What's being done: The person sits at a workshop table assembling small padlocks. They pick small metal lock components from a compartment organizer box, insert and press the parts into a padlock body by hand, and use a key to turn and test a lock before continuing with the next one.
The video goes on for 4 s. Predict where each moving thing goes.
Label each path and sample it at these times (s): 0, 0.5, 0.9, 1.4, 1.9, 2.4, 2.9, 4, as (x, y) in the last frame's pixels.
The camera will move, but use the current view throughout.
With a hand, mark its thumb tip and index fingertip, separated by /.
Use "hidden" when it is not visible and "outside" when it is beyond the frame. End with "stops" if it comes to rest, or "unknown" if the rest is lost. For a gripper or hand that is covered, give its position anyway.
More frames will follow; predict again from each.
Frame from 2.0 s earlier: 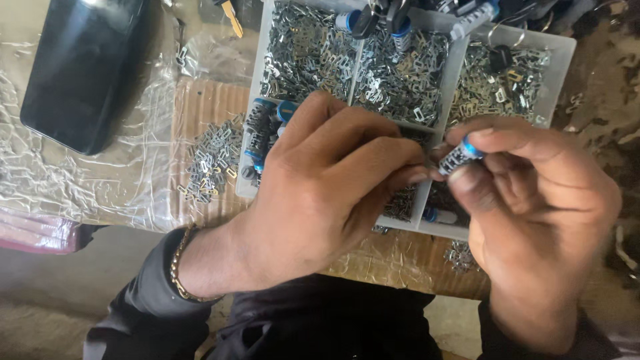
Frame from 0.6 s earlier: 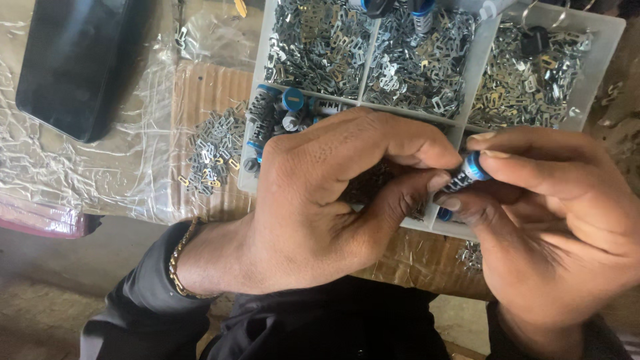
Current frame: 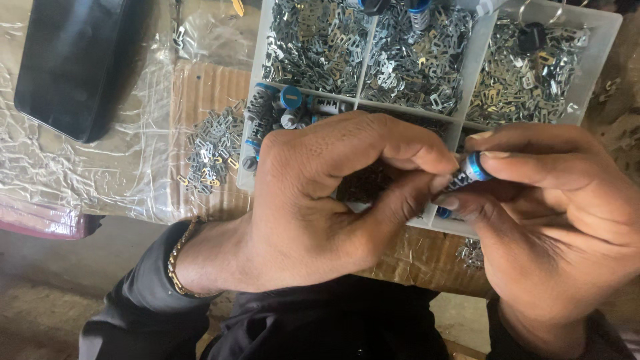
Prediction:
grey lock cylinder with blue cap: (465, 174) (463, 172) (464, 169) (484, 146) (480, 154) (483, 152) (468, 175) (459, 175)
left hand: (422, 178)/(434, 161) (420, 181)/(430, 164) (420, 187)/(424, 161) (406, 153)/(414, 136) (405, 159)/(409, 145) (427, 159)/(420, 144) (449, 180)/(447, 158) (434, 195)/(436, 175)
right hand: (465, 181)/(496, 152) (456, 185)/(490, 154) (459, 183)/(494, 154) (464, 157)/(504, 103) (461, 175)/(516, 136) (460, 174)/(513, 140) (462, 181)/(500, 151) (453, 181)/(484, 161)

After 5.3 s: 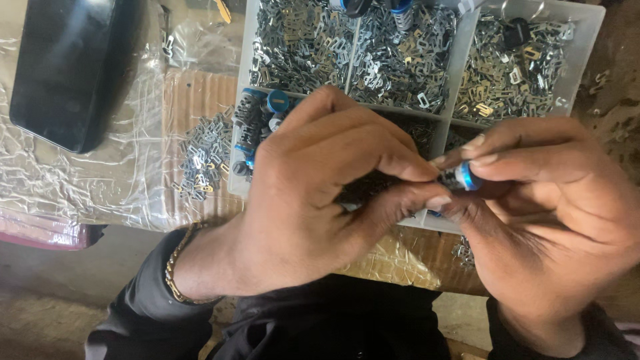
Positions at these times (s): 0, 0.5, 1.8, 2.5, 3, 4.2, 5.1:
grey lock cylinder with blue cap: (458, 178) (462, 136) outside (453, 318) (358, 329) (371, 334) (417, 318)
left hand: (431, 192)/(415, 172) (380, 162)/(385, 146) (470, 308)/(497, 292) (294, 264)/(295, 255) (270, 251)/(235, 197) (364, 329)/(362, 304) (408, 330)/(419, 319)
right hand: (454, 181)/(490, 152) (462, 188)/(520, 115) (597, 348)/outside (444, 337)/(471, 308) (351, 321)/(348, 278) (379, 350)/(386, 323) (400, 336)/(418, 303)

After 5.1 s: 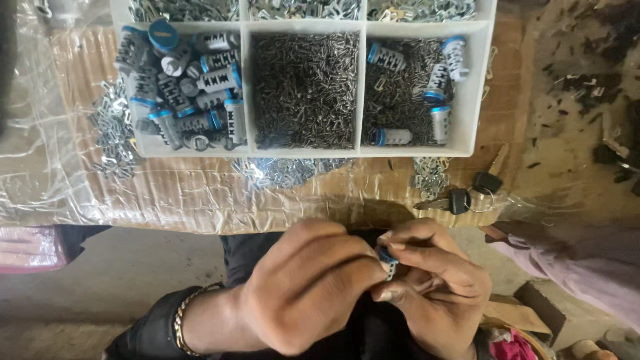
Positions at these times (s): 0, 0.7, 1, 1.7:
grey lock cylinder with blue cap: (387, 263) (382, 267) (394, 259) (413, 278)
left hand: (374, 274)/(378, 258) (291, 243)/(307, 221) (375, 276)/(374, 271) (364, 266)/(387, 235)
right hand: (378, 286)/(392, 250) (381, 286)/(396, 245) (390, 285)/(402, 245) (409, 302)/(422, 266)

